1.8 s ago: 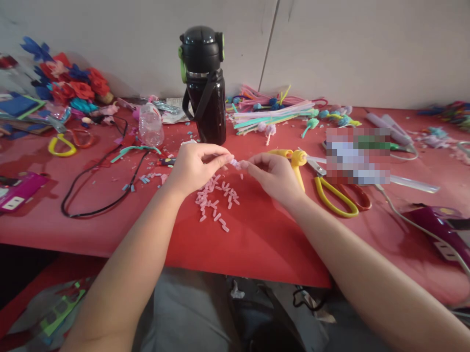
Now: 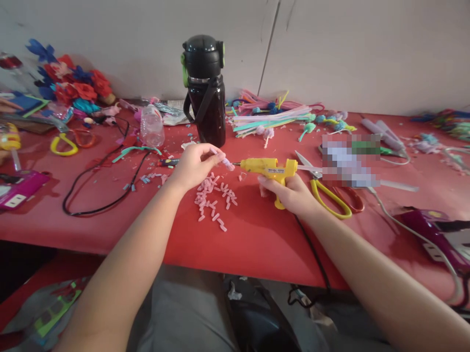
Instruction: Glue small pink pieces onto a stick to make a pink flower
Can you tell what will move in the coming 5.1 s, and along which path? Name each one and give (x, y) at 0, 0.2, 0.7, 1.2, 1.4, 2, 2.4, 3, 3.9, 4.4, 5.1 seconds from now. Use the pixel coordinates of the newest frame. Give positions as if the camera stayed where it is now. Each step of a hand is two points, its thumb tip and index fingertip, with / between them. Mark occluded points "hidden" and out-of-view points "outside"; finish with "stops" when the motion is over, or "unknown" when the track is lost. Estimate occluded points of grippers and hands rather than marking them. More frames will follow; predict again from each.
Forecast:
yellow hot glue gun: (274, 172) (274, 172) (273, 172) (273, 172) (272, 172) (273, 172) (285, 162) stops
small pink piece: hidden hidden hidden hidden hidden hidden hidden hidden (237, 171) (235, 169) (241, 161)
left hand: (230, 154)/(226, 161) (231, 154)/(226, 161) (231, 155)/(226, 160) (231, 155)/(225, 161) (230, 154)/(225, 160) (225, 144)/(223, 154) (228, 149)/(223, 159) (226, 150)/(222, 159) (232, 159)/(226, 165) (240, 166)/(234, 171) (235, 157)/(229, 161)
right hand: (257, 177)/(263, 190) (257, 177)/(265, 191) (256, 177)/(265, 189) (256, 178)/(262, 189) (256, 178)/(264, 190) (257, 178)/(263, 188) (268, 174)/(278, 174) (239, 193)/(237, 197) (238, 171)/(235, 172) (240, 170)/(239, 176) (243, 162)/(246, 169)

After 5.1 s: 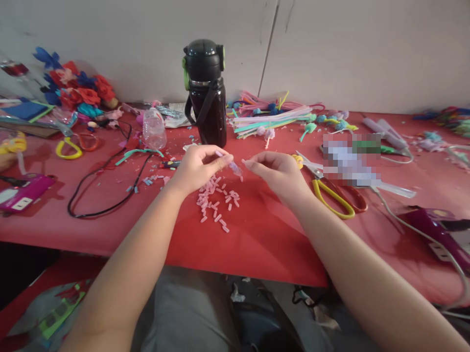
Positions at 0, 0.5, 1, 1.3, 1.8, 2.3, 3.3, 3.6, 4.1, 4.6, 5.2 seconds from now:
yellow hot glue gun: (296, 160) (296, 160) (296, 160) (296, 160) (296, 160) (296, 160) (296, 160) (296, 160) (296, 160) (296, 160) (277, 164)
left hand: (237, 157)/(231, 162) (235, 156)/(230, 161) (235, 156)/(231, 160) (236, 154)/(231, 160) (234, 149)/(230, 158) (234, 151)/(230, 157) (241, 161)/(234, 161) (240, 162)/(234, 162) (239, 161)/(234, 162) (232, 153)/(226, 157) (230, 150)/(225, 163)
right hand: (245, 163)/(248, 170) (244, 162)/(245, 173) (241, 164)/(247, 178) (241, 166)/(248, 178) (243, 163)/(242, 167) (245, 163)/(243, 170) (243, 165)/(242, 170) (245, 165)/(242, 171) (242, 165)/(242, 170) (252, 221)/(285, 224) (267, 173)/(279, 183)

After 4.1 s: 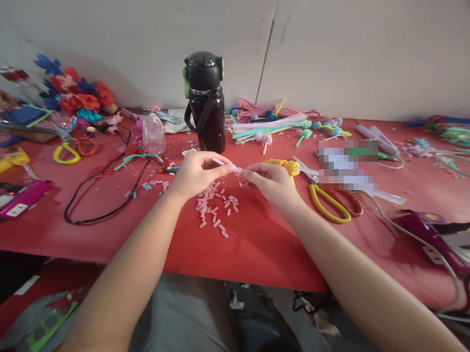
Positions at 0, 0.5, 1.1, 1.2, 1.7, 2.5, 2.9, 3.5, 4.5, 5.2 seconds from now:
pink pipe-cleaner flower stick: (232, 167) (224, 163) (222, 165) (223, 166) (226, 170) (226, 169) (226, 168) (217, 158) (220, 162) (233, 177)
yellow hot glue gun: (289, 167) (289, 167) (275, 170) (278, 170) (273, 181) (272, 181) (273, 181) (287, 171) (293, 169) (293, 169)
small pink piece: hidden hidden (240, 185) (240, 185) (240, 185) (240, 185) (240, 185) (240, 185) (240, 185) (240, 174)
left hand: (239, 167)/(233, 167) (231, 159)/(225, 163) (229, 156)/(225, 168) (228, 157)/(223, 169) (232, 163)/(229, 173) (233, 163)/(229, 172) (232, 161)/(228, 170) (222, 146)/(220, 158) (226, 151)/(226, 167) (241, 172)/(234, 182)
right hand: (241, 171)/(241, 175) (252, 226)/(284, 229) (266, 178)/(277, 188) (267, 178)/(273, 188) (259, 186)/(264, 197) (258, 188)/(265, 197) (258, 188)/(265, 197) (273, 179)/(280, 186) (249, 187)/(249, 190) (245, 175)/(242, 176)

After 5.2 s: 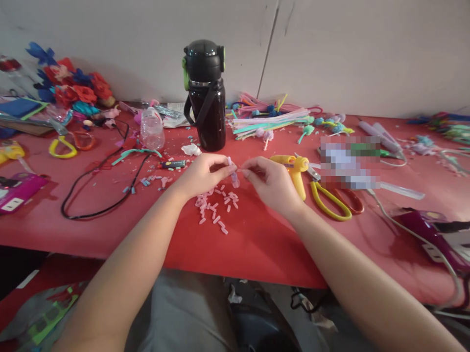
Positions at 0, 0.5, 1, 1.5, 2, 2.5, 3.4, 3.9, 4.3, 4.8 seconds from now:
pink pipe-cleaner flower stick: (233, 173) (235, 174) (236, 173) (235, 163) (234, 163) (235, 161) (233, 160) (233, 162) (232, 162) (228, 161)
left hand: (242, 168)/(234, 178) (245, 172)/(234, 179) (245, 168)/(234, 175) (240, 160)/(235, 163) (239, 160)/(235, 161) (237, 158)/(234, 159) (239, 160)/(234, 160) (239, 162)/(235, 163) (240, 163)/(235, 163) (236, 159)/(232, 161)
right hand: (246, 171)/(242, 172) (243, 171)/(243, 175) (241, 168)/(244, 177) (248, 164)/(248, 172) (244, 165)/(248, 176) (243, 165)/(251, 177) (243, 167)/(244, 171) (244, 166)/(247, 173) (244, 167)/(246, 174) (244, 173)/(248, 183)

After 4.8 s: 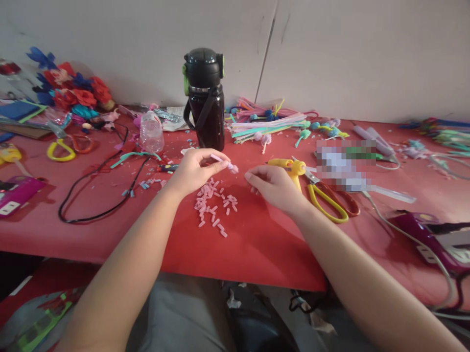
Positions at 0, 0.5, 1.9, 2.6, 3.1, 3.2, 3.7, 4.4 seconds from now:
pink pipe-cleaner flower stick: (228, 164) (224, 163) (225, 166) (226, 166) (225, 165) (225, 165) (220, 157) (224, 163)
yellow hot glue gun: (293, 169) (293, 169) (271, 177) (272, 178) (271, 178) (271, 178) (276, 175) (293, 167)
left hand: (236, 162)/(232, 164) (227, 161)/(223, 155) (227, 163)/(227, 157) (226, 162)/(225, 159) (224, 161)/(221, 159) (224, 160)/(221, 158) (221, 152)/(216, 151) (227, 157)/(222, 155)
right hand: (244, 177)/(247, 186) (288, 191)/(316, 199) (257, 186)/(269, 200) (258, 186)/(269, 198) (257, 187)/(267, 198) (257, 187)/(267, 198) (266, 183)/(273, 190) (278, 209)/(298, 216)

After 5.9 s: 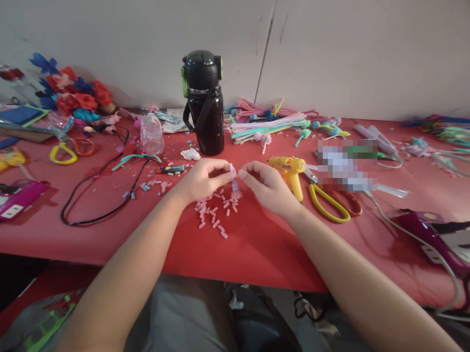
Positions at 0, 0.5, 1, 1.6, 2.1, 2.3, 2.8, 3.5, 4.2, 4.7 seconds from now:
pink pipe-cleaner flower stick: (234, 180) (235, 179) (230, 163) (231, 164) (233, 167) (233, 167) (233, 166) (231, 161) (233, 168) (232, 166)
small pink piece: (239, 175) (239, 174) (249, 167) (245, 167) (245, 168) (244, 168) (243, 168) hidden hidden hidden
left hand: (242, 175)/(230, 184) (240, 174)/(232, 179) (227, 160)/(228, 161) (231, 163)/(232, 162) (234, 168)/(236, 164) (234, 168)/(236, 164) (233, 167)/(235, 164) (231, 159)/(230, 157) (238, 168)/(231, 166) (234, 167)/(233, 164)
right hand: (238, 171)/(241, 180) (241, 170)/(245, 180) (251, 164)/(254, 175) (248, 164)/(250, 173) (248, 162)/(248, 172) (247, 163)/(247, 173) (244, 166)/(249, 176) (244, 171)/(242, 173) (243, 173)/(241, 173) (247, 167)/(247, 175)

